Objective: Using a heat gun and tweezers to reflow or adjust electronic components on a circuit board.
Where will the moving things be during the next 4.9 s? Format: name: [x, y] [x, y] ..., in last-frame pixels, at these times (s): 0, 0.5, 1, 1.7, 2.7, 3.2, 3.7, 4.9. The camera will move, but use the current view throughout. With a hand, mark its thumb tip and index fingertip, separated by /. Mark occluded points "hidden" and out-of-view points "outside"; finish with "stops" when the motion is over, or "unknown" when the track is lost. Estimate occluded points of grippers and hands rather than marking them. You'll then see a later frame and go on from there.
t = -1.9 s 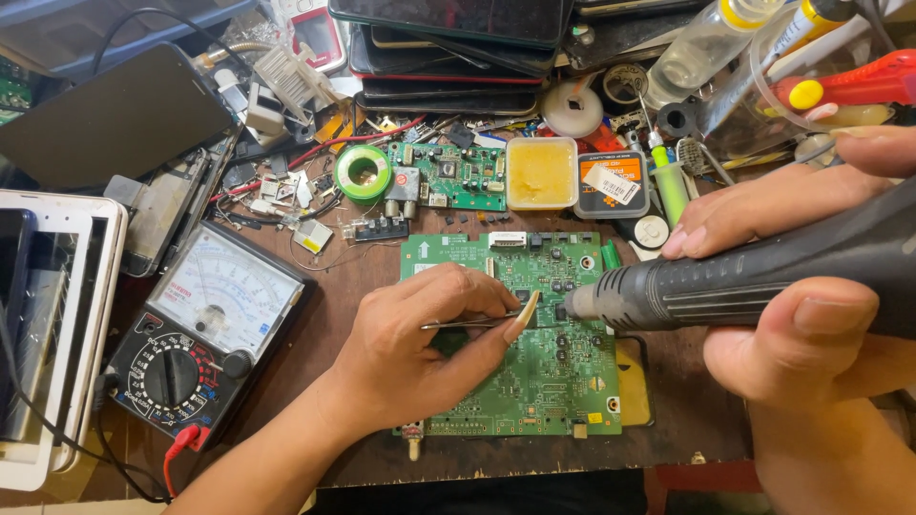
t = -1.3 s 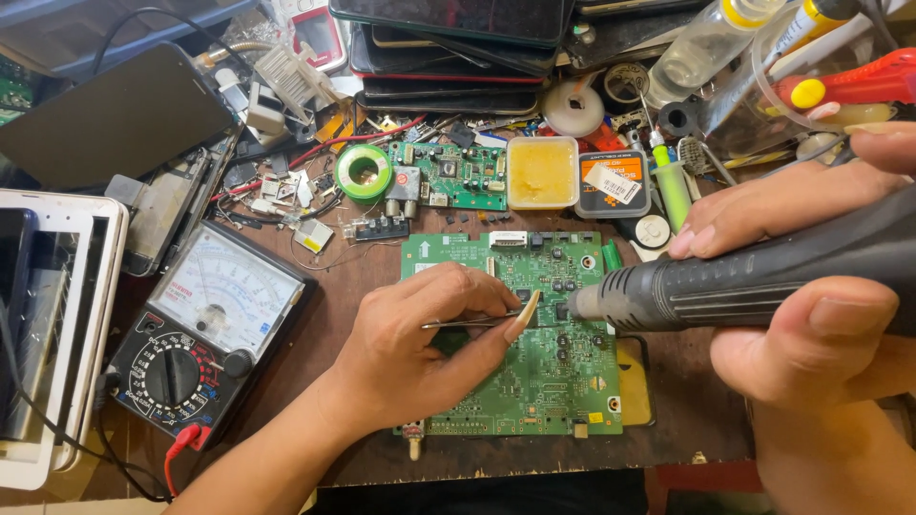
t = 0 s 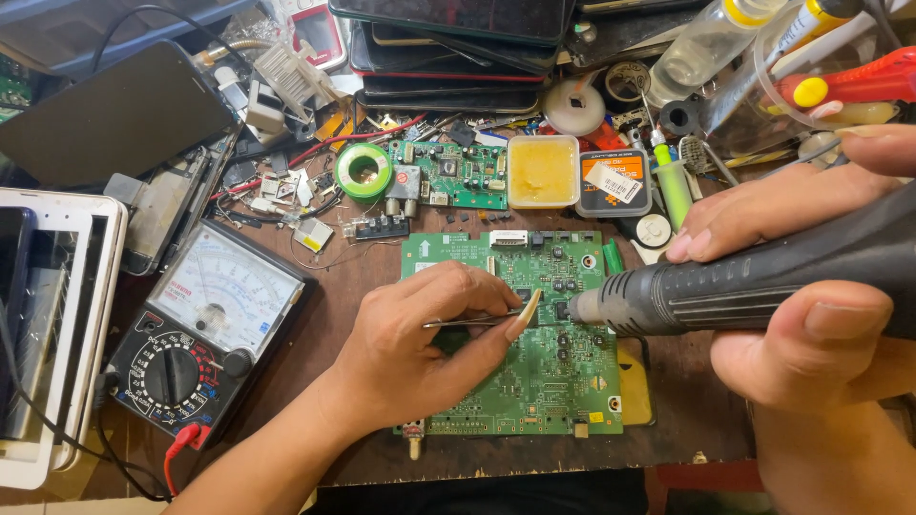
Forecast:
metal tweezers: [485, 320] [486, 321] [485, 321] [485, 321] [456, 316] [467, 320] [476, 323] [480, 321]
left hand: [518, 320]/[505, 309] [520, 322]/[507, 310] [519, 320]/[507, 309] [519, 320]/[507, 309] [505, 304]/[486, 307] [508, 311]/[490, 314] [515, 318]/[499, 314] [517, 316]/[502, 312]
right hand: [843, 288]/[813, 161] [830, 288]/[744, 214] [834, 281]/[767, 186] [831, 282]/[769, 186] [839, 293]/[832, 163] [836, 277]/[758, 204] [824, 277]/[783, 176] [820, 297]/[813, 174]

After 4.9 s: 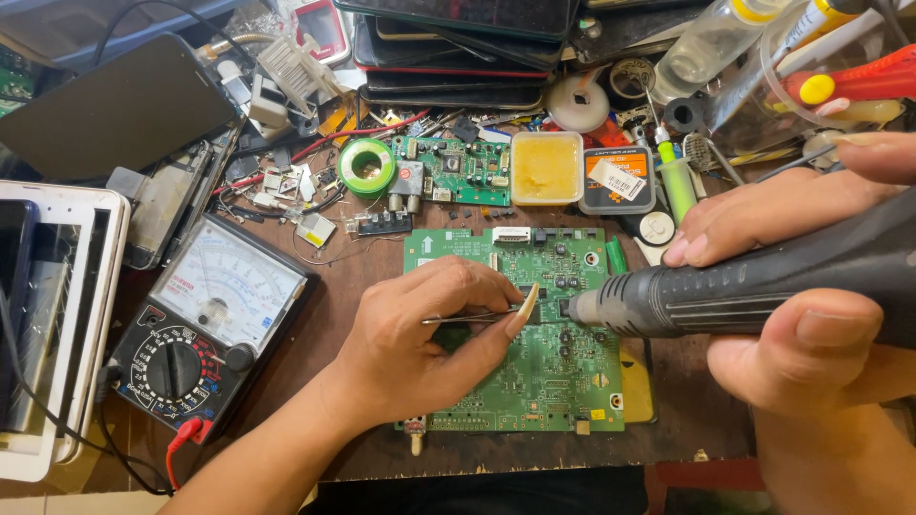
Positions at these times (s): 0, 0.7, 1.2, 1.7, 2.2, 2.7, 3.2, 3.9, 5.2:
right hand: [829, 293]/[822, 171] [848, 280]/[835, 157] [831, 280]/[797, 174] [848, 290]/[842, 149] [842, 283]/[756, 199] [821, 286]/[806, 172] [840, 287]/[736, 229] [841, 289]/[743, 215] [831, 290]/[796, 177]

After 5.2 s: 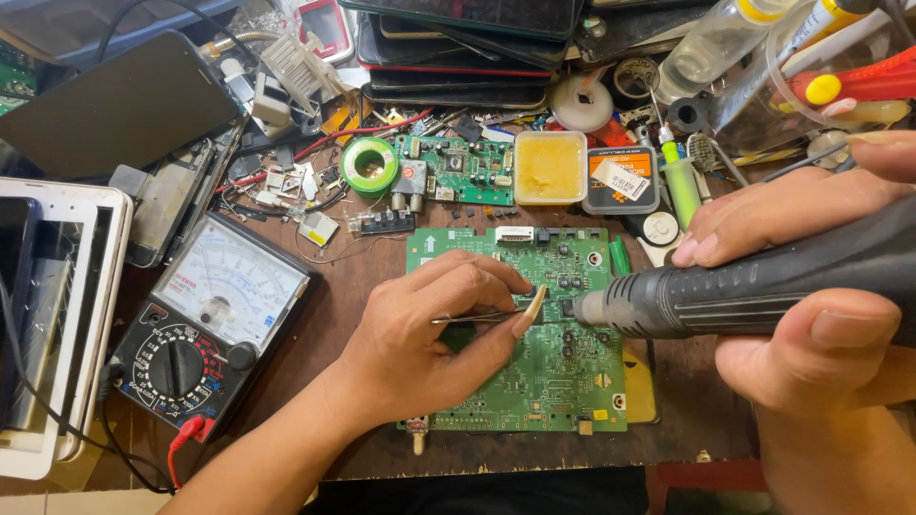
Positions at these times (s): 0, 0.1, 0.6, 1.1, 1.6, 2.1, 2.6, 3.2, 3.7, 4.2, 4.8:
metal tweezers: [491, 318] [491, 318] [490, 318] [491, 318] [491, 319] [490, 319] [480, 315] [458, 301] [476, 311] [483, 320] [486, 320]
left hand: [524, 317]/[503, 314] [524, 317]/[503, 314] [524, 317]/[503, 314] [524, 317]/[503, 314] [525, 317]/[503, 314] [524, 317]/[503, 314] [518, 310]/[497, 310] [512, 293]/[490, 297] [520, 306]/[499, 310] [519, 317]/[501, 320] [518, 317]/[505, 319]
right hand: [841, 291]/[803, 177] [857, 296]/[821, 169] [849, 287]/[729, 251] [850, 290]/[718, 247] [846, 287]/[716, 245] [849, 287]/[718, 249] [861, 309]/[825, 167] [854, 288]/[835, 164] [838, 283]/[770, 198] [841, 293]/[760, 219] [840, 287]/[838, 167]

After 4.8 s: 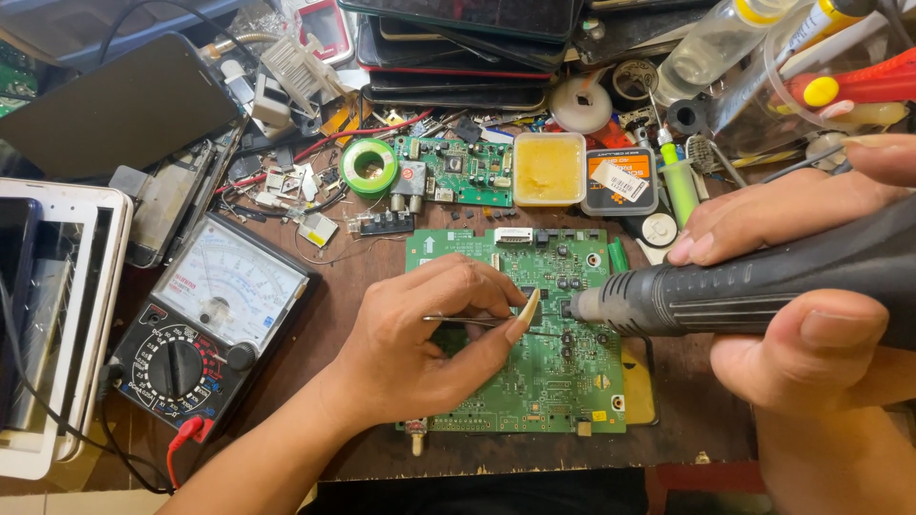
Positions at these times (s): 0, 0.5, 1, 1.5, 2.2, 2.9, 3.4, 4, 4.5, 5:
black hot air gun: [749, 289] [748, 289] [747, 290] [746, 290] [745, 288] [746, 290] [747, 289] [750, 282] [754, 283] [778, 278]
metal tweezers: [485, 320] [485, 319] [487, 318] [487, 319] [487, 318] [486, 317] [487, 318] [464, 308] [473, 312] [450, 286]
left hand: [517, 318]/[504, 320] [522, 315]/[508, 311] [523, 318]/[513, 306] [522, 318]/[510, 307] [522, 317]/[513, 304] [521, 317]/[512, 304] [522, 317]/[513, 304] [515, 302]/[494, 306] [516, 311]/[495, 312] [500, 296]/[484, 277]
right hand: [837, 288]/[836, 170] [832, 294]/[792, 179] [842, 305]/[758, 206] [834, 299]/[798, 185] [831, 300]/[778, 199] [845, 305]/[779, 200] [841, 302]/[774, 206] [856, 288]/[731, 243] [866, 274]/[805, 177] [860, 263]/[854, 183]

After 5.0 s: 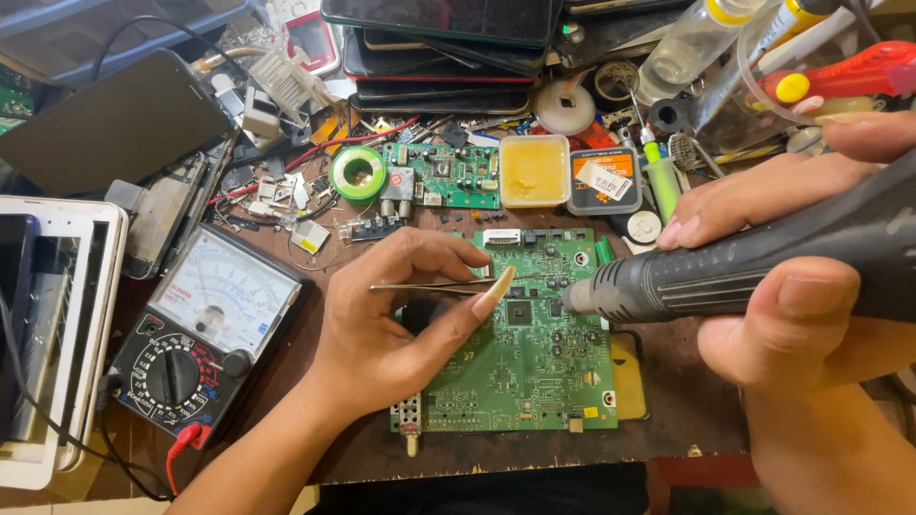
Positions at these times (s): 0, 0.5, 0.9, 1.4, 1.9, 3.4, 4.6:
black hot air gun: [741, 270] [737, 279] [733, 273] [725, 274] stops
metal tweezers: [434, 288] [464, 311] stops
left hand: [483, 296]/[468, 279] [506, 316]/[485, 310] [509, 315]/[488, 309] [510, 315]/[488, 309] [508, 314]/[490, 311] [506, 318]/[496, 303] [508, 314]/[487, 312]
right hand: [809, 253]/[812, 178] [774, 265]/[750, 213] [784, 260]/[811, 160] [815, 269]/[807, 150] [792, 267]/[722, 213] [799, 272]/[723, 217] [805, 270]/[726, 229]

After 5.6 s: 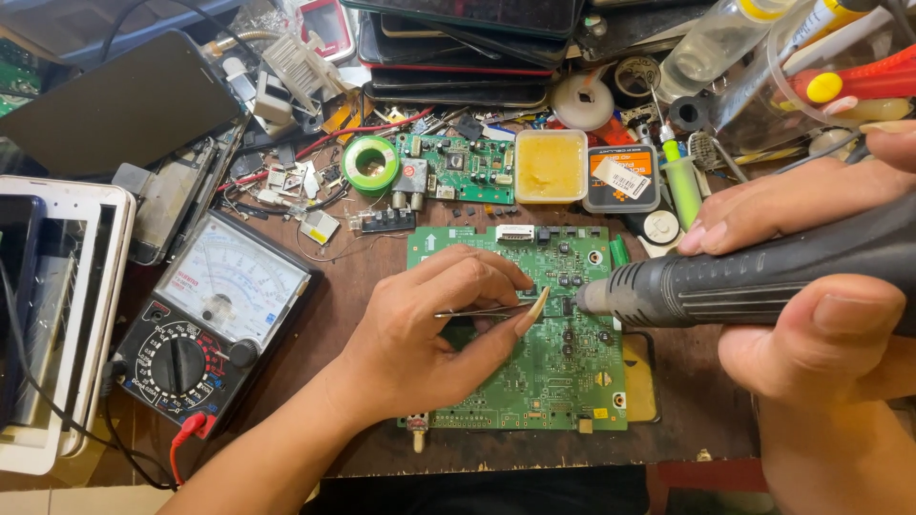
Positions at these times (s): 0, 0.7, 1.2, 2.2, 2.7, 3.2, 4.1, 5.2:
metal tweezers: [494, 312] [494, 315] [493, 312] [495, 314] [495, 320] stops
left hand: [528, 316]/[509, 309] [527, 316]/[509, 313] [529, 314]/[519, 302] [527, 316]/[514, 308] [529, 319]/[511, 316] [532, 331]/[516, 326] stops
right hand: [840, 273]/[742, 236] [845, 279]/[784, 195] [839, 280]/[732, 242] [853, 285]/[734, 241] [856, 282]/[727, 249] [843, 277]/[749, 255] outside/[776, 238] [894, 284]/[747, 253]

